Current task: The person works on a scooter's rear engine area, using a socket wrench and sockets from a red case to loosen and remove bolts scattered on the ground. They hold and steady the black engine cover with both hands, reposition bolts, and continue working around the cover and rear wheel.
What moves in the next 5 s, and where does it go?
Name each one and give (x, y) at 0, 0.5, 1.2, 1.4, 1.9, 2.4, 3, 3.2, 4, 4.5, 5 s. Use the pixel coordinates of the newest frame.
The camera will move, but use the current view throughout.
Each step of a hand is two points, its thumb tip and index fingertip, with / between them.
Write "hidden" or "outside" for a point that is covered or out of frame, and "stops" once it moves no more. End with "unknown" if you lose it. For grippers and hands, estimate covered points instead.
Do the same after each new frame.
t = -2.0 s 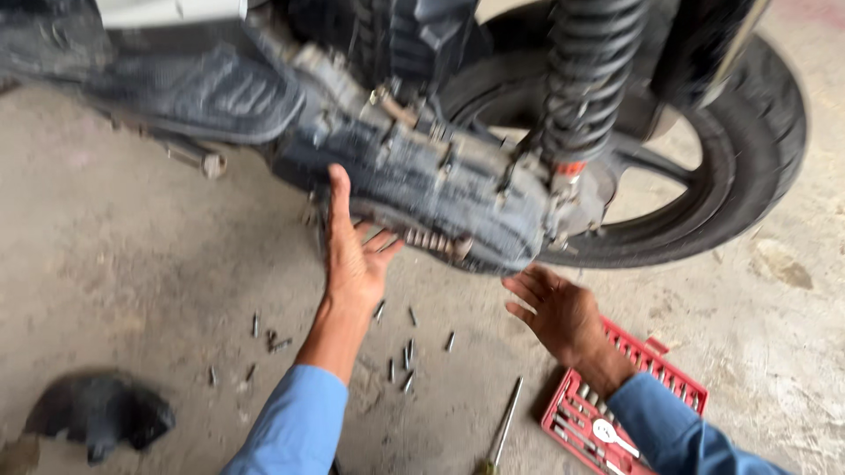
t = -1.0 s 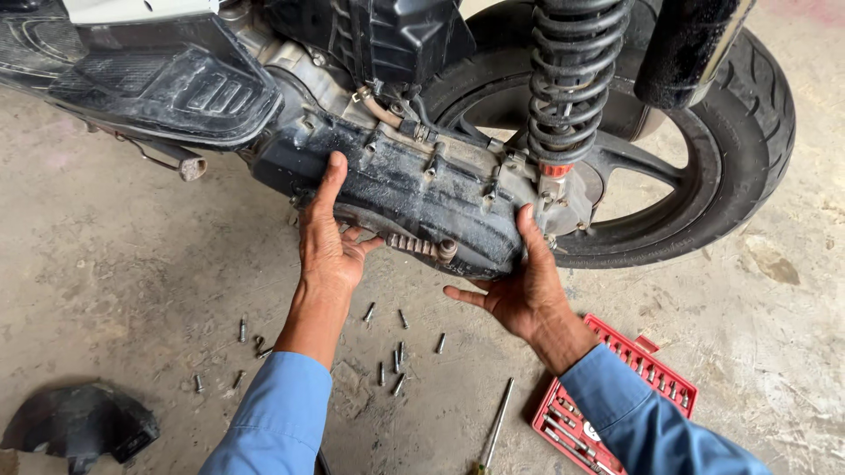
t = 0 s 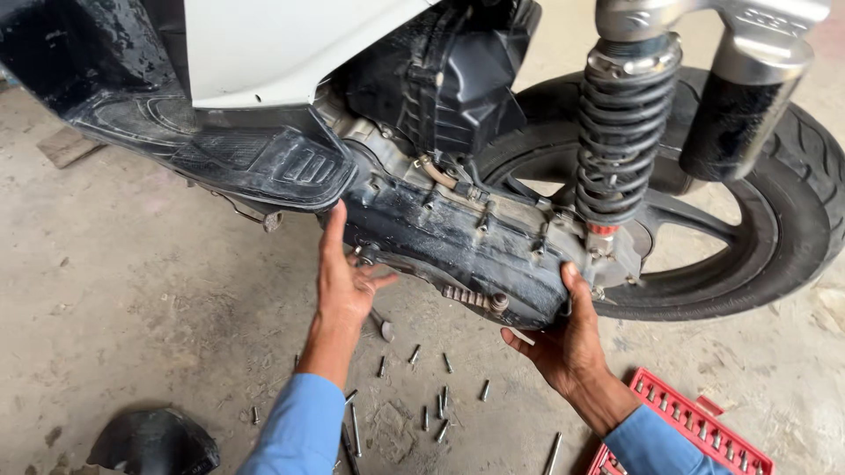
left hand: (336, 213)/(333, 219) (333, 200)/(342, 198) (347, 202)/(349, 201) (373, 199)/(377, 199) (370, 201)/(370, 201) (344, 216)/(345, 236) (335, 274)/(358, 271) (331, 285)/(353, 282) (467, 319)/(482, 309) (460, 317)/(474, 306) (456, 314)/(475, 305)
right hand: (573, 267)/(532, 275) (573, 267)/(533, 280) (572, 272)/(529, 282) (567, 275)/(528, 280) (568, 281)/(529, 286) (604, 300)/(569, 312) (541, 310)/(531, 307) (528, 303)/(525, 305) (536, 323)/(532, 313) (516, 328)/(511, 325) (505, 328)/(503, 329)

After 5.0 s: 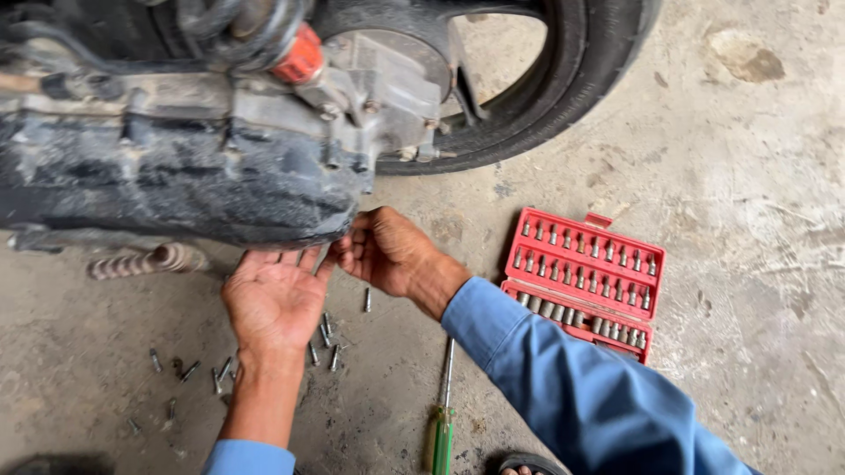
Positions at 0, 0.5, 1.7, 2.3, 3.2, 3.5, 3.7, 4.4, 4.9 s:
left hand: (260, 237)/(286, 215) (222, 248)/(285, 212) (212, 242)/(284, 210) (198, 256)/(245, 242) outside/(123, 258) outside/(77, 272) outside/(77, 271) outside/(63, 218) (16, 137)/(61, 138)
right hand: (349, 222)/(343, 225) (350, 224)/(346, 216) (342, 215)/(330, 211) (344, 212)/(356, 187) (419, 293)/(397, 230) (337, 376)/(311, 343) (366, 422)/(342, 387) (53, 335)/(82, 297) (91, 317)/(143, 289)

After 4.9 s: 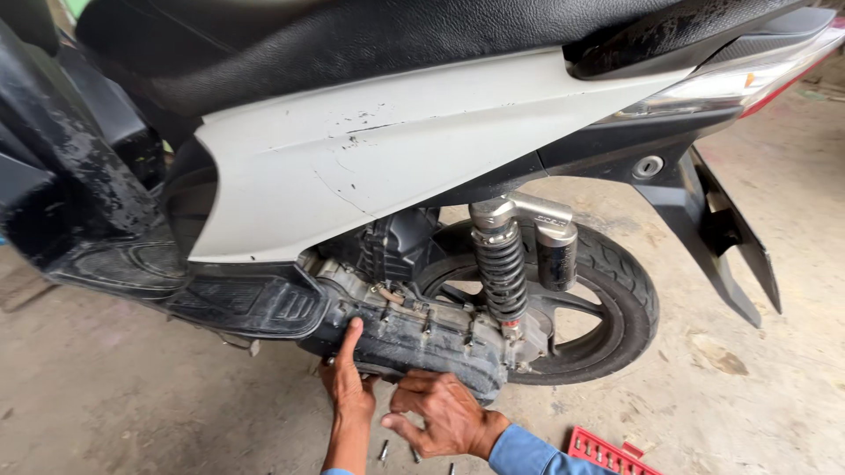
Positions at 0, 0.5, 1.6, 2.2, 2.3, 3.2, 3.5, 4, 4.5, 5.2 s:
left hand: (356, 323)/(344, 322) (354, 326)/(342, 331) (375, 352)/(381, 349) (369, 353)/(375, 344) (369, 350)/(375, 341) (316, 357)/(346, 363) (280, 336)/(304, 330) (276, 318)/(297, 317) (278, 320)/(295, 310) (281, 368)/(321, 376)
right hand: (387, 425)/(404, 417) (390, 433)/(412, 430) (502, 352)/(461, 351) (494, 356)/(465, 354) (492, 357)/(467, 357) (494, 359)/(464, 360) (509, 360)/(470, 356) (500, 361)/(468, 358) (494, 366)/(468, 366) (477, 366)/(462, 380)

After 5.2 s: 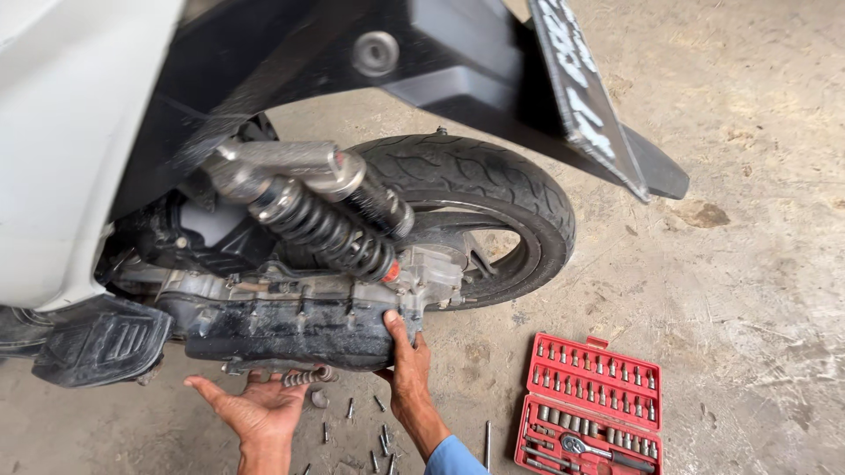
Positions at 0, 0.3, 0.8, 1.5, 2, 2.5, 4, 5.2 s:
left hand: (184, 380)/(260, 360) (194, 363)/(247, 347) (209, 349)/(229, 342) (219, 342)/(244, 353) (296, 405)/(327, 403) (274, 399)/(314, 391) (233, 342)/(242, 340) (180, 363)/(201, 365)
right hand: (392, 313)/(399, 322) (383, 310)/(405, 328) (376, 323)/(385, 321) (399, 327)/(417, 317) (461, 387)/(473, 367) (513, 380)/(517, 363) (317, 382)/(333, 364) (406, 342)/(401, 336)

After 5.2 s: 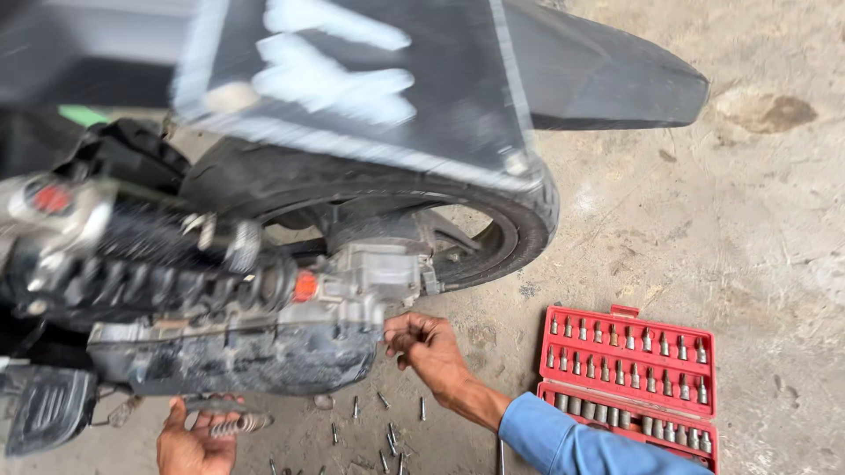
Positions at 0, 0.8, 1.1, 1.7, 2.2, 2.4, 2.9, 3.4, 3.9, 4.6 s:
left hand: (167, 389)/(195, 383) (153, 405)/(192, 402) (158, 390)/(187, 380) (209, 396)/(226, 387) (215, 395)/(225, 393) (218, 391)/(227, 391) (212, 397)/(226, 398) (190, 392)/(196, 395) (197, 387)/(210, 386) (258, 431)/(296, 420)
right hand: (391, 337)/(384, 332) (383, 338)/(382, 327) (409, 337)/(401, 336) (672, 385)/(665, 378) (702, 359)/(693, 349) (656, 352)/(643, 344) (618, 370)/(598, 350) (602, 350)/(615, 355) (582, 344)/(596, 344) (268, 460)/(269, 454)

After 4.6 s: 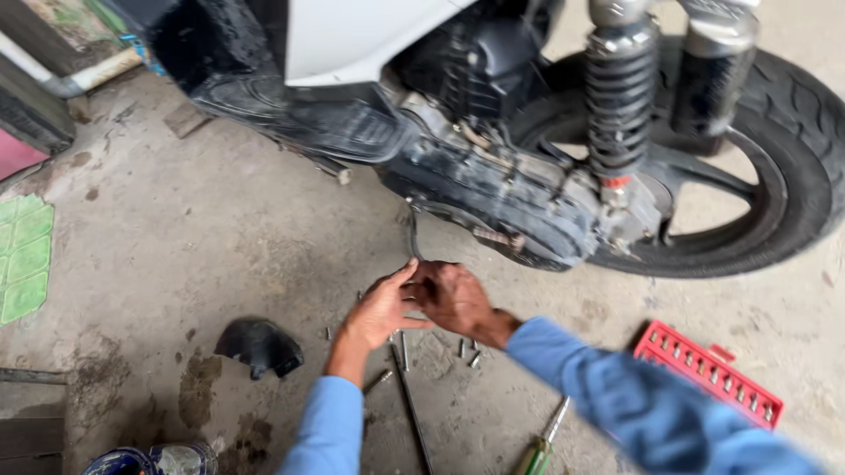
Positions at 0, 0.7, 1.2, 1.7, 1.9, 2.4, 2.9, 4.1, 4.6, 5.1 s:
black-handled bit driver: (376, 383) (379, 382) (442, 354) (517, 350) (531, 354) hidden hidden (562, 364) (538, 307) (529, 292)
left hand: (410, 262)/(428, 276) (393, 384)/(375, 366) (444, 326)/(444, 343) (514, 327)/(517, 354) (539, 341)/(537, 356) (551, 351)/(544, 368) (544, 352)/(538, 365) (527, 362)/(512, 362) (481, 287)/(498, 283) (482, 264)/(497, 255)
right hand: (422, 287)/(420, 284) (425, 389)/(432, 378) (432, 355)/(439, 334) (519, 350)/(520, 341) (527, 359)/(533, 350) (530, 376)/(534, 376) (528, 380)/(536, 379) (559, 370)/(561, 375) (539, 319)/(534, 308) (531, 301)/(522, 292)

